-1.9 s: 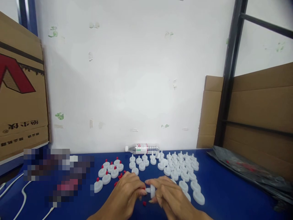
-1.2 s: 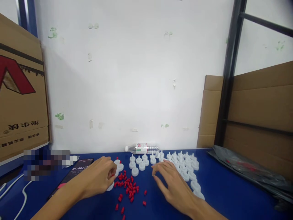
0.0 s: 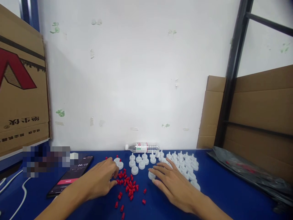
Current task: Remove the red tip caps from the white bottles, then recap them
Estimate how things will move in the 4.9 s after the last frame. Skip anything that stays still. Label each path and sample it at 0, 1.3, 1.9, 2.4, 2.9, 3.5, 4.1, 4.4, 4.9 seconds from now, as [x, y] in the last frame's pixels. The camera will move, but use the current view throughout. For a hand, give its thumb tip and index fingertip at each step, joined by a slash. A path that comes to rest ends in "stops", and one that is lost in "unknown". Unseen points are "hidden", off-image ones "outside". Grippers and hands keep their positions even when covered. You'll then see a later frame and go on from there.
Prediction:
white nozzle cap: [152, 175] [153, 179] [153, 179] [154, 181] [153, 191] [157, 187] [118, 170] [113, 177] [106, 188]
small red tip cap: hidden [140, 174] [144, 179] [146, 180] hidden hidden [122, 164] hidden hidden
left hand: [115, 181]/[114, 180] [139, 173]/[141, 176] [142, 177]/[148, 179] [140, 181]/[148, 186] [150, 194]/[150, 205] [149, 189]/[150, 202] [125, 163]/[120, 172] [119, 169]/[115, 177] [112, 171]/[110, 179]
right hand: [156, 182]/[148, 172] [156, 187]/[153, 175] [156, 189]/[156, 186] [162, 185]/[159, 194] [162, 194]/[157, 205] [167, 191]/[167, 207] [164, 168]/[159, 160] [164, 170]/[161, 170] [164, 172]/[161, 173]

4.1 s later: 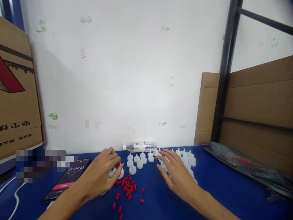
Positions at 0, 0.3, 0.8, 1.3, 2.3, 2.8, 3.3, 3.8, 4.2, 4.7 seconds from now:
white nozzle cap: [113, 172] [108, 180] [102, 191] hidden hidden hidden [105, 185] stops
white nozzle cap: hidden hidden hidden [160, 168] [157, 170] [153, 179] [151, 185] [149, 187] stops
small red tip cap: [118, 165] hidden hidden hidden hidden hidden [105, 178] stops
small red tip cap: hidden hidden hidden hidden hidden [128, 176] [141, 185] stops
left hand: [121, 164]/[116, 173] [115, 171]/[111, 179] [109, 173]/[106, 181] [108, 175]/[106, 181] [111, 180]/[114, 183] [125, 174]/[127, 178] [139, 184]/[144, 186] [142, 188]/[145, 188] [141, 185]/[142, 193] [141, 186]/[140, 201]
right hand: [161, 167]/[156, 159] [161, 168]/[158, 168] [162, 171]/[159, 171] [160, 169]/[156, 168] [160, 174]/[152, 166] [156, 184]/[148, 177] [154, 192]/[141, 176] [151, 195]/[144, 180] [151, 196]/[149, 182] [152, 197]/[151, 189]

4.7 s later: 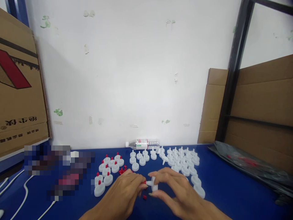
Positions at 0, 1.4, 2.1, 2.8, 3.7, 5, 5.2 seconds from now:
white nozzle cap: [154, 184] [116, 167] [113, 175] hidden hidden hidden [103, 181]
white nozzle cap: hidden hidden hidden [166, 176] [160, 171] [158, 172] [156, 177]
small red tip cap: [145, 182] hidden hidden hidden hidden hidden [103, 175]
left hand: [144, 182]/[143, 196] [121, 153]/[122, 157] [113, 165]/[112, 172] [116, 167]/[118, 169] [118, 164]/[121, 171] [136, 171]/[140, 178] [139, 178]/[145, 185]
right hand: [155, 194]/[154, 186] [165, 163]/[161, 156] [166, 166]/[168, 169] [164, 180]/[165, 175] [162, 176]/[154, 168] [158, 178]/[151, 168] [155, 184]/[148, 173]

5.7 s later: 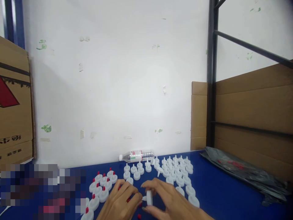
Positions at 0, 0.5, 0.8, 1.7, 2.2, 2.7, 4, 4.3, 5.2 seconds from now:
white nozzle cap: [149, 198] [149, 197] [149, 200] [105, 213] [102, 214] [100, 215] stops
white nozzle cap: [130, 181] [130, 181] [130, 181] [130, 181] [130, 181] [130, 181] [134, 189] [134, 190] [149, 188]
left hand: [135, 195]/[140, 201] [139, 196]/[143, 199] [139, 198]/[143, 203] [107, 197]/[105, 205] [110, 196]/[115, 197] [115, 182]/[117, 187] [135, 178]/[138, 179] [134, 183]/[138, 183] [140, 176]/[141, 175]
right hand: [149, 210]/[142, 188] [146, 211]/[145, 192] [147, 213]/[147, 196] [151, 189]/[144, 182] [149, 192]/[143, 190] [149, 196]/[143, 195] [148, 200]/[142, 192] [149, 197]/[144, 198] [149, 195]/[146, 185]

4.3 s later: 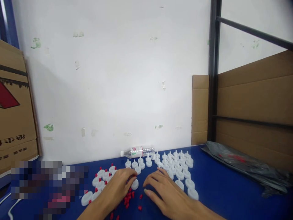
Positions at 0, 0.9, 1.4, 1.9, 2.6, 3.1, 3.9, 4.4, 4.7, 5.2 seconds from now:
white nozzle cap: [135, 184] [149, 183] [149, 186] [149, 184] [144, 174] [115, 182] hidden hidden hidden hidden
small red tip cap: hidden [139, 172] [144, 181] [143, 183] hidden hidden hidden hidden hidden hidden
left hand: [135, 178]/[139, 178] [139, 171]/[141, 170] [143, 181]/[146, 184] [141, 182]/[146, 185] [138, 168]/[140, 172] [117, 172]/[115, 178] [115, 172]/[118, 175] [115, 180]/[119, 181] [115, 180]/[120, 181] [116, 178]/[117, 181]
right hand: [148, 191]/[144, 192] [148, 189]/[145, 180] [148, 194]/[145, 186] [149, 191]/[143, 179] [149, 187]/[144, 165] [151, 184]/[144, 175] [151, 184]/[144, 181] [150, 187]/[142, 180] [148, 191]/[141, 185] [146, 194]/[141, 184]

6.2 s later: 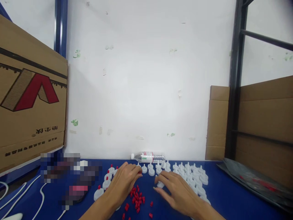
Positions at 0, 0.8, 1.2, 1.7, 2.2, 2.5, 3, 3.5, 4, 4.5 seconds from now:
white nozzle cap: [160, 184] [156, 186] [154, 184] [152, 183] [125, 190] [121, 191] [122, 191] hidden hidden hidden
white nozzle cap: hidden hidden hidden hidden hidden hidden hidden hidden [169, 177] [161, 183]
left hand: [140, 172]/[140, 176] [151, 183]/[150, 184] [151, 183]/[147, 199] [149, 181]/[147, 193] [130, 180]/[123, 188] [123, 185]/[120, 189] [128, 179]/[127, 183] [127, 190]/[128, 193] [130, 181]/[130, 187] [143, 179]/[146, 182]
right hand: [157, 189]/[155, 185] [157, 193]/[154, 182] [159, 191]/[155, 189] [156, 192]/[151, 188] [157, 189]/[153, 186] [157, 189]/[154, 191] [163, 176]/[161, 175] [170, 178]/[166, 177] [171, 182]/[163, 175] [159, 188]/[160, 179]

